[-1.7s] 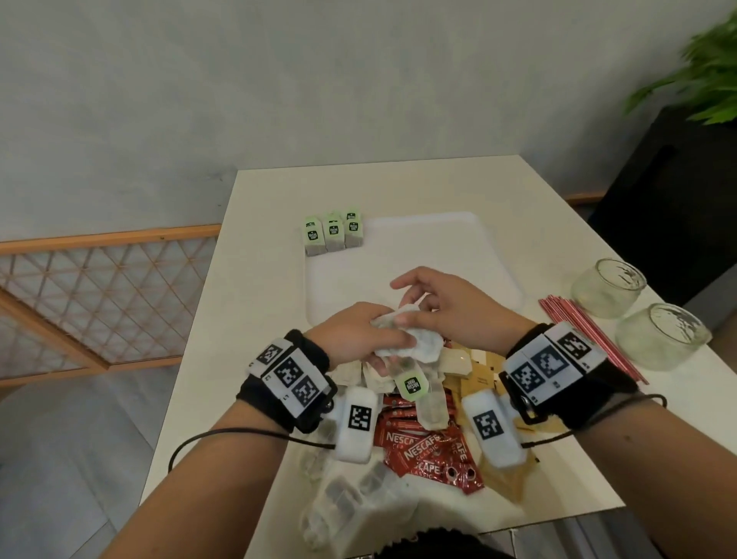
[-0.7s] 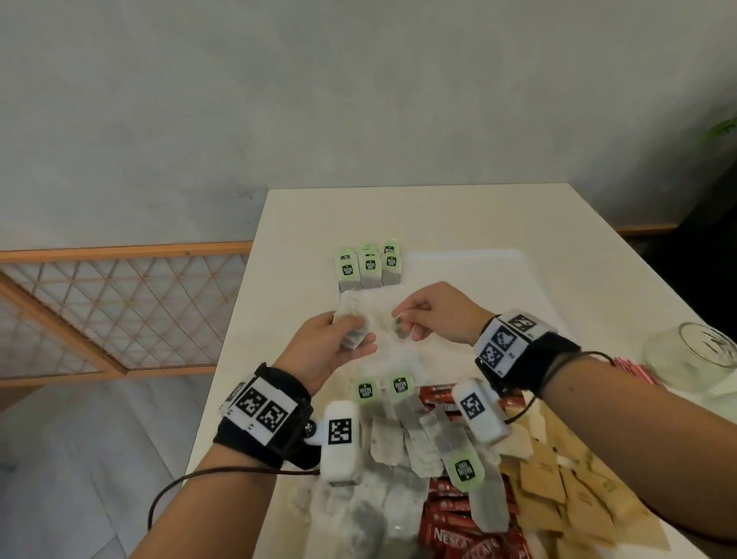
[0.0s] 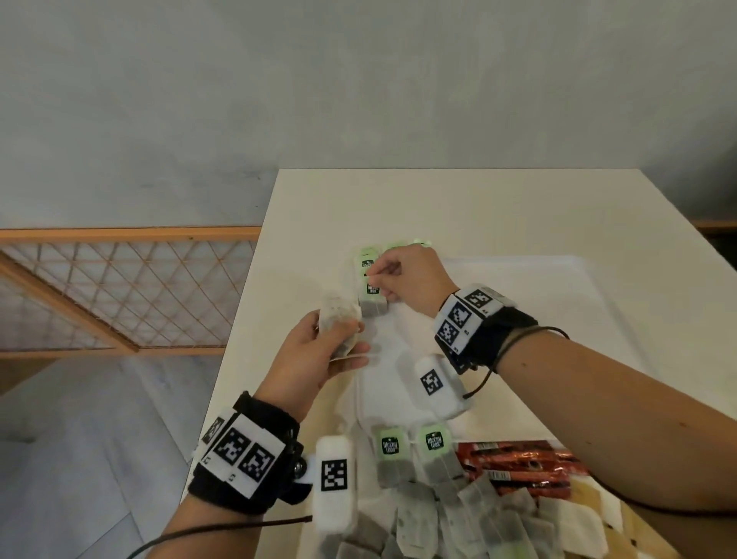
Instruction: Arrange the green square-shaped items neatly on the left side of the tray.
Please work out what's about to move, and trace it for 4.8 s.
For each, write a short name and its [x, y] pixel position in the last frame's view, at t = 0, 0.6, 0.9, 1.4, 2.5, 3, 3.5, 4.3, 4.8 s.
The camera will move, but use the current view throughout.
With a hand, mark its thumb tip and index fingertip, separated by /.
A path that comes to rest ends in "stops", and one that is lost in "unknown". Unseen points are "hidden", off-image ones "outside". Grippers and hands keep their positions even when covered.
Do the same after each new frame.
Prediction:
bunch of green-tagged tea bags: [339, 323] [391, 351] [401, 336] [401, 335] [384, 329] [422, 372] [433, 385] [417, 331] [366, 312]
green-tagged tea bag: hidden [408, 317] [432, 337] [424, 339] [394, 289] stops
green-tagged tea bag: hidden hidden hidden hidden hidden [437, 354] [463, 364] [446, 345] [430, 291]
left hand: [353, 322]/[353, 318] [419, 364]/[410, 347] [414, 342]/[402, 339] [427, 343]/[424, 331] [398, 337]/[394, 327] [452, 375]/[442, 361] [465, 405]/[462, 392] [433, 342]/[434, 365] [372, 328]/[374, 337]
right hand: [371, 279]/[371, 276] [416, 303]/[416, 301] [446, 326]/[459, 335] [441, 327]/[441, 323] [392, 285]/[389, 285] [431, 331]/[426, 327] [469, 354]/[465, 334] [453, 329]/[450, 322] [441, 284]/[441, 283]

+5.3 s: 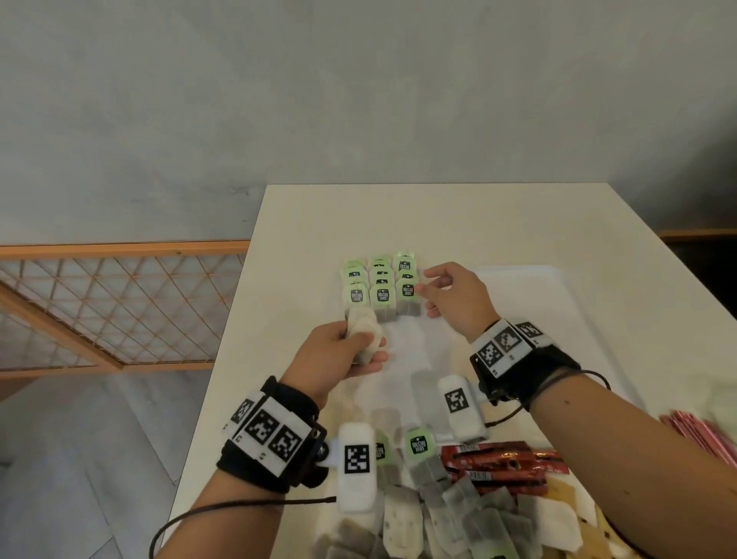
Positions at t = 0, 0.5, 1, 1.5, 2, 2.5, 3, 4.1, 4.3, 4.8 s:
bunch of green-tagged tea bags: [364, 331] [407, 372] [464, 389] [443, 349] [358, 314] [361, 319] [411, 334] [360, 309] stops
green-tagged tea bag: hidden [424, 352] [495, 413] [475, 364] [426, 317] [410, 306] stops
green-tagged tea bag: [383, 454] [383, 454] [383, 454] [383, 454] [383, 454] [383, 454] [383, 454] [383, 454] [383, 454] [420, 475]
left hand: [367, 335]/[376, 334] [423, 386]/[427, 371] [484, 393]/[484, 408] [466, 360]/[473, 364] [353, 304]/[368, 317] [353, 306]/[352, 304] [427, 338]/[413, 327] [349, 308]/[348, 298] [359, 310]/[342, 295] [449, 509]/[428, 457]
right hand: [418, 284]/[425, 276] [433, 340]/[432, 346] [497, 382]/[509, 397] [483, 337]/[478, 331] [437, 305]/[436, 309] [423, 291]/[425, 288] [420, 321]/[434, 331] [409, 314]/[425, 302] [428, 332]/[437, 320] outside/[441, 481]

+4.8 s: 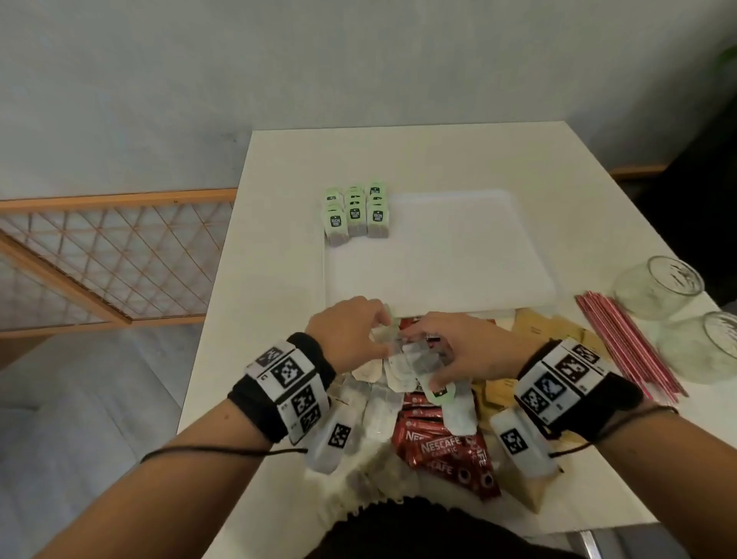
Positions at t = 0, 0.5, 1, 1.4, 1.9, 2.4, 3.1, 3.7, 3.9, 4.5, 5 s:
bunch of green-tagged tea bags: [424, 360] [446, 354] [496, 347] [511, 348] [492, 342] [465, 333] [368, 270] [326, 242] [329, 242] [355, 253] [349, 257]
green-tagged tea bag: hidden hidden hidden hidden hidden hidden [403, 267] [358, 228] stops
green-tagged tea bag: hidden hidden hidden hidden hidden hidden hidden hidden hidden [374, 247] [389, 237]
green-tagged tea bag: [381, 333] [390, 309] [365, 315] [344, 321] stops
left hand: [399, 346]/[387, 319] [396, 307]/[389, 306] [422, 357]/[401, 325] [416, 361]/[391, 350] [435, 314]/[427, 303] [483, 324]/[465, 309] [379, 258]/[375, 257] [326, 241]/[323, 237] [331, 241]/[327, 237] [370, 237]/[369, 243] [351, 255]/[352, 248]
right hand: [425, 385]/[396, 334] [438, 358]/[439, 335] [490, 350]/[513, 352] [508, 349]/[533, 353] [486, 352]/[483, 323] [470, 346]/[454, 292] [417, 254]/[407, 254] [365, 214]/[360, 212] [363, 211]/[357, 207] [381, 247]/[375, 240] [397, 229]/[398, 229]

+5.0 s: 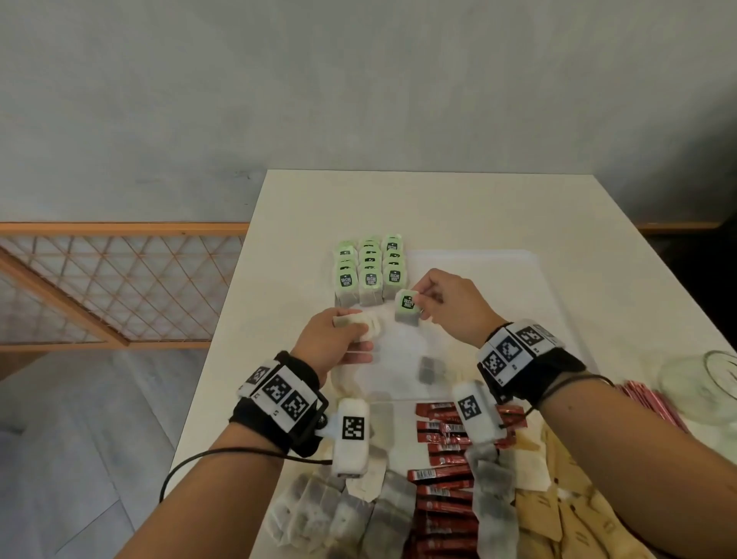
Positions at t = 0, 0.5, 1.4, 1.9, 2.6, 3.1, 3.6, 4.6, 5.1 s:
bunch of green-tagged tea bags: [362, 327] [361, 317] [358, 321] [371, 331] [331, 314] [361, 306] [370, 306] [346, 299] [348, 297]
green-tagged tea bag: [407, 305] [393, 287] stops
green-tagged tea bag: hidden hidden [406, 326] [391, 326] [370, 300] stops
left hand: [364, 326]/[366, 317] [362, 314]/[362, 314] [358, 323]/[354, 352] [391, 335]/[389, 348] [324, 306]/[332, 309] [354, 305]/[355, 299] [388, 310]/[371, 296] [334, 284]/[338, 280] [347, 311]/[347, 299]
right hand: [416, 296]/[418, 297] [401, 276]/[405, 275] [409, 310]/[415, 315] [402, 317]/[400, 318] [376, 282]/[374, 284] [369, 296]/[373, 295] [378, 297]/[382, 297] [412, 293]/[407, 295] [402, 303]/[410, 297]

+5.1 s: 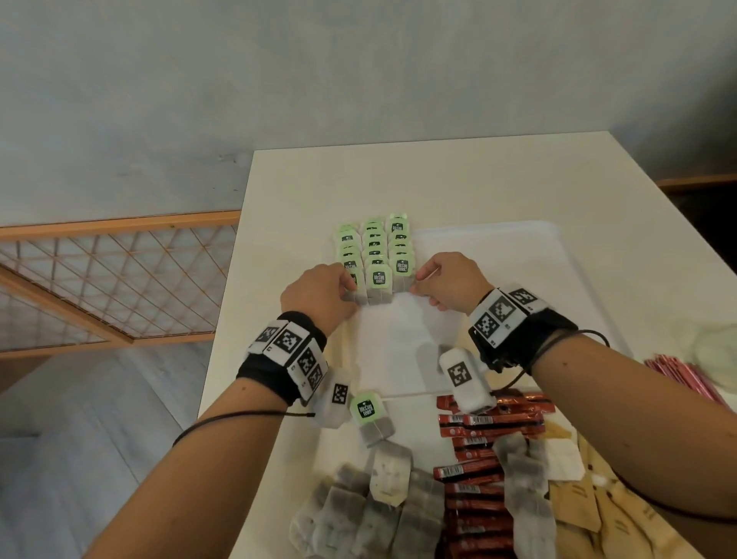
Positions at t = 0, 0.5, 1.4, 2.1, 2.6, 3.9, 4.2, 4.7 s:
green-tagged tea bag: [446, 352] [447, 358] [459, 369] [405, 287] [403, 279] stops
bunch of green-tagged tea bags: hidden hidden hidden hidden [520, 482] [483, 423] [497, 402] [487, 366]
left hand: [354, 301]/[353, 288] [443, 356]/[444, 337] [446, 370]/[457, 350] [378, 287]/[369, 275] [384, 316]/[371, 301] [409, 464]/[376, 455] [441, 425]/[421, 425] [456, 370]/[493, 373]
right hand: [412, 288]/[420, 281] [461, 377]/[469, 352] [465, 370]/[466, 353] [411, 288]/[424, 285] [418, 308]/[427, 291] [483, 463]/[500, 433] [503, 440]/[509, 408] [495, 382]/[508, 366]

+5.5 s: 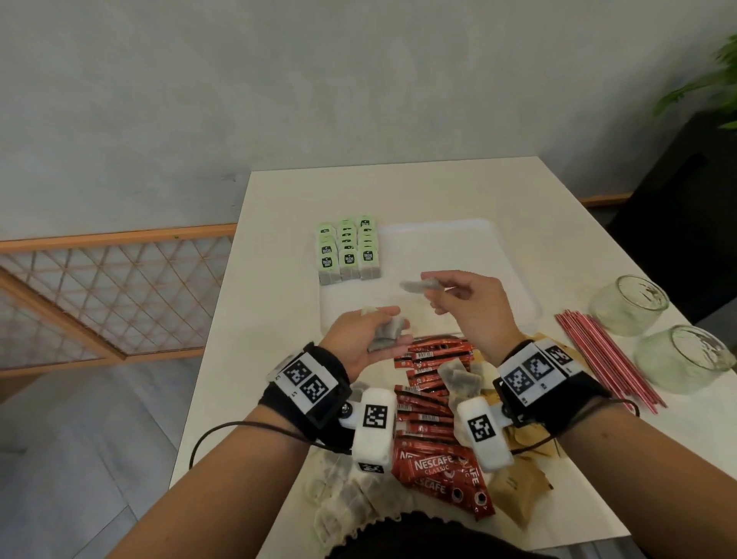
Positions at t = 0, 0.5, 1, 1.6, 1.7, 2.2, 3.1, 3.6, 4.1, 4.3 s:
bunch of green-tagged tea bags: [388, 333] [365, 311] [333, 307] [334, 304] [346, 308] [377, 307] [379, 301] [353, 295] [333, 296] [342, 295]
green-tagged tea bag: [421, 285] [392, 304] [368, 292] [350, 270] stops
green-tagged tea bag: hidden hidden hidden hidden hidden hidden [398, 307] [379, 296] [369, 269] [368, 266]
left hand: [388, 313]/[399, 310] [384, 300]/[382, 307] [335, 301]/[344, 304] [343, 296]/[348, 298] [356, 300]/[359, 304] [396, 298]/[400, 296] [396, 295]/[396, 314] [367, 289]/[373, 294] [333, 295]/[345, 296] [345, 292]/[355, 298]
right hand: [427, 289]/[424, 273] [405, 293]/[390, 285] [371, 274]/[372, 276] [354, 262]/[352, 258] [354, 280]/[351, 274] [397, 296]/[397, 284] [397, 284]/[403, 301] [383, 288]/[386, 292] [373, 261]/[381, 260] [367, 255]/[382, 249]

